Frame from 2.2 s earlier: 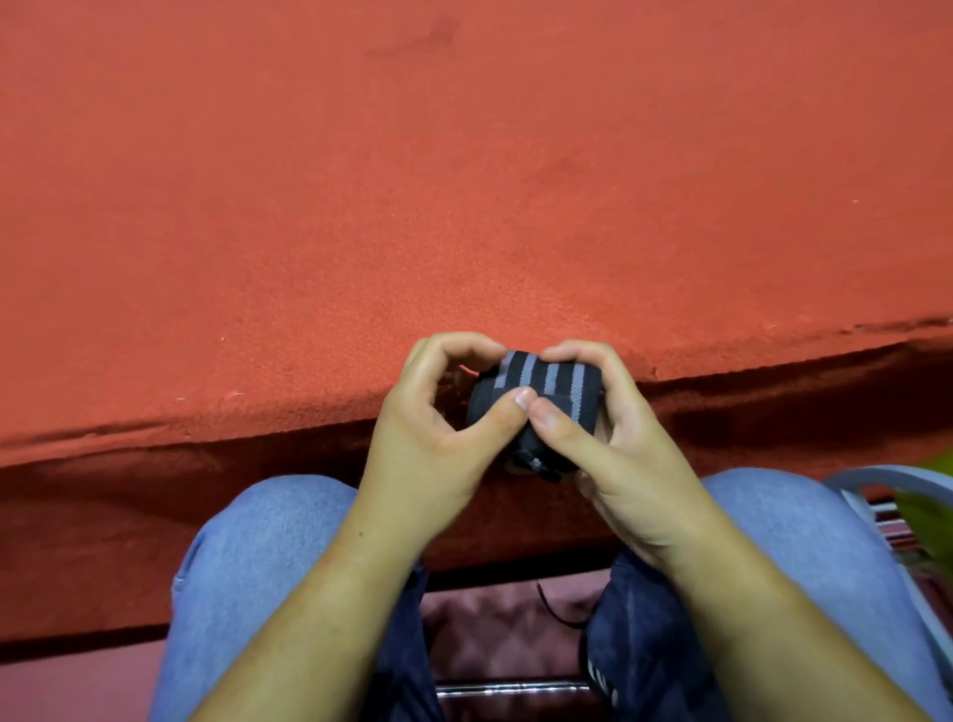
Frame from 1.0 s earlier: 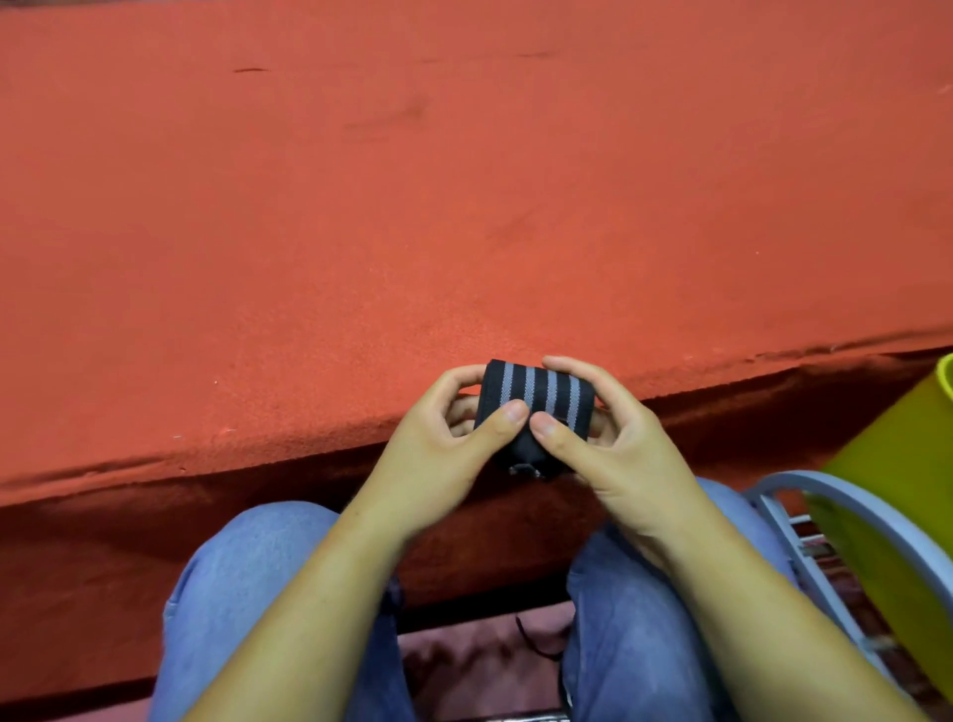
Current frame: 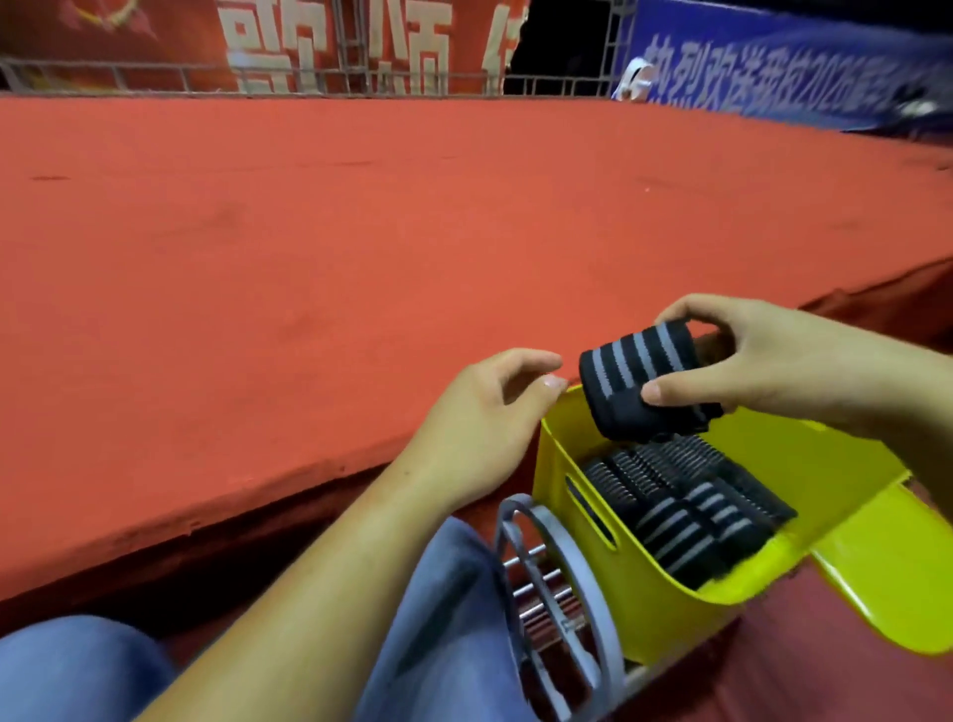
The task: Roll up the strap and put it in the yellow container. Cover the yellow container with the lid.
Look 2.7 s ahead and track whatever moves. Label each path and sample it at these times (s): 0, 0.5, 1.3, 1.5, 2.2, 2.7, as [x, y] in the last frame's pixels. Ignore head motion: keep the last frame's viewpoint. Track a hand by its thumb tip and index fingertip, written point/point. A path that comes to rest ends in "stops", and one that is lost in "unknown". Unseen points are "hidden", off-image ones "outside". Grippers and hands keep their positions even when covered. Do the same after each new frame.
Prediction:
rolled black strap with grey stripes: [646, 381] [688, 452] [688, 465] [705, 431] [673, 555] [666, 565]
left hand: [558, 378]/[567, 364] [593, 450]/[617, 433] [591, 457]/[616, 446] [590, 461]/[617, 449] [595, 460]/[622, 448] [600, 463]/[624, 450]
right hand: [645, 398]/[648, 354] [668, 464]/[687, 438] [666, 470]/[683, 463] [679, 428]/[705, 420] [629, 560]/[668, 530] [605, 570]/[630, 522]

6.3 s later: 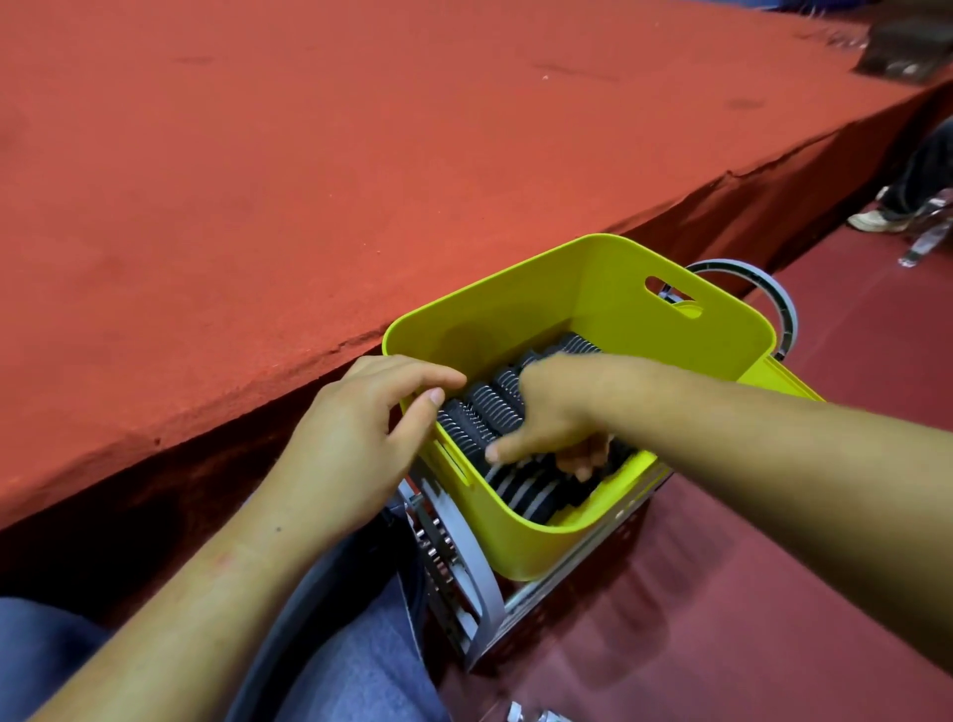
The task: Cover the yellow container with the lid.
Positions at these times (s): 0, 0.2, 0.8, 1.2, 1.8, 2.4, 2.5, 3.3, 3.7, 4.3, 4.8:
yellow plastic lid: [777, 387] [777, 387] [777, 387] [824, 400] [852, 312] [825, 263] [815, 235] [653, 277] [632, 282] [578, 338] [564, 353]
left hand: [438, 390]/[468, 378] [465, 378]/[488, 372] [526, 371]/[549, 368] [521, 372]/[543, 369] [516, 375]/[539, 370] [493, 381]/[508, 377] [493, 380]/[509, 377] [469, 271]/[478, 279] [481, 314]/[439, 269] [443, 337]/[401, 290] [422, 363]/[381, 320]
right hand: [489, 456]/[562, 453] [553, 321]/[584, 347] [808, 437]/[833, 462] [802, 468]/[804, 473] [858, 349]/[848, 337] [851, 307]/[830, 298] [839, 282]/[827, 270] [559, 439]/[530, 327] [529, 381]/[523, 333] [672, 283]/[711, 279] [663, 287]/[709, 276]

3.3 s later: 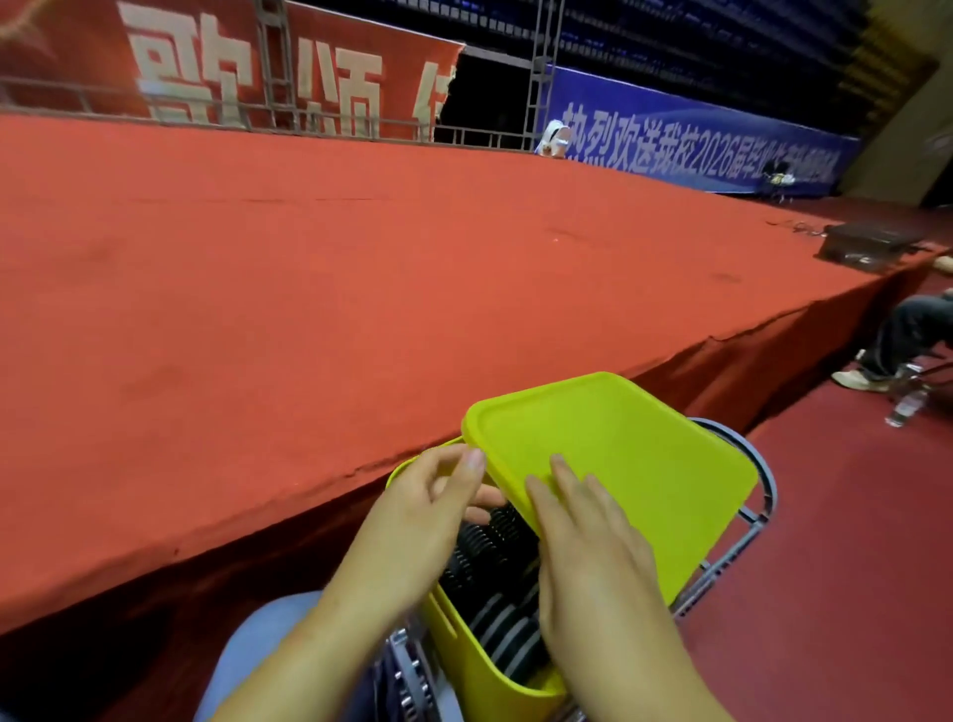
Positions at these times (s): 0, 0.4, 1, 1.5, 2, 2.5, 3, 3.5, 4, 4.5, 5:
yellow plastic lid: [614, 484] [598, 487] [563, 513] [551, 524] [549, 524] [540, 529] [548, 530] [549, 522] [553, 522] [554, 522] [559, 516]
left hand: [479, 446]/[485, 444] [485, 477]/[454, 432] [451, 491]/[422, 446] [431, 510]/[401, 466] [425, 508]/[403, 464] [412, 510]/[392, 476] [407, 458]/[412, 450] [438, 442]/[437, 445] [440, 453]/[438, 456] [532, 560]/[491, 519] [523, 547]/[490, 503]
right hand: [544, 594]/[525, 484] [520, 544]/[519, 492] [651, 449]/[687, 446] [643, 453]/[684, 444] [641, 447]/[683, 440] [628, 452]/[667, 435] [534, 422]/[556, 387] [540, 395]/[553, 397] [536, 399]/[552, 404] [530, 408]/[541, 386] [522, 412]/[546, 385]

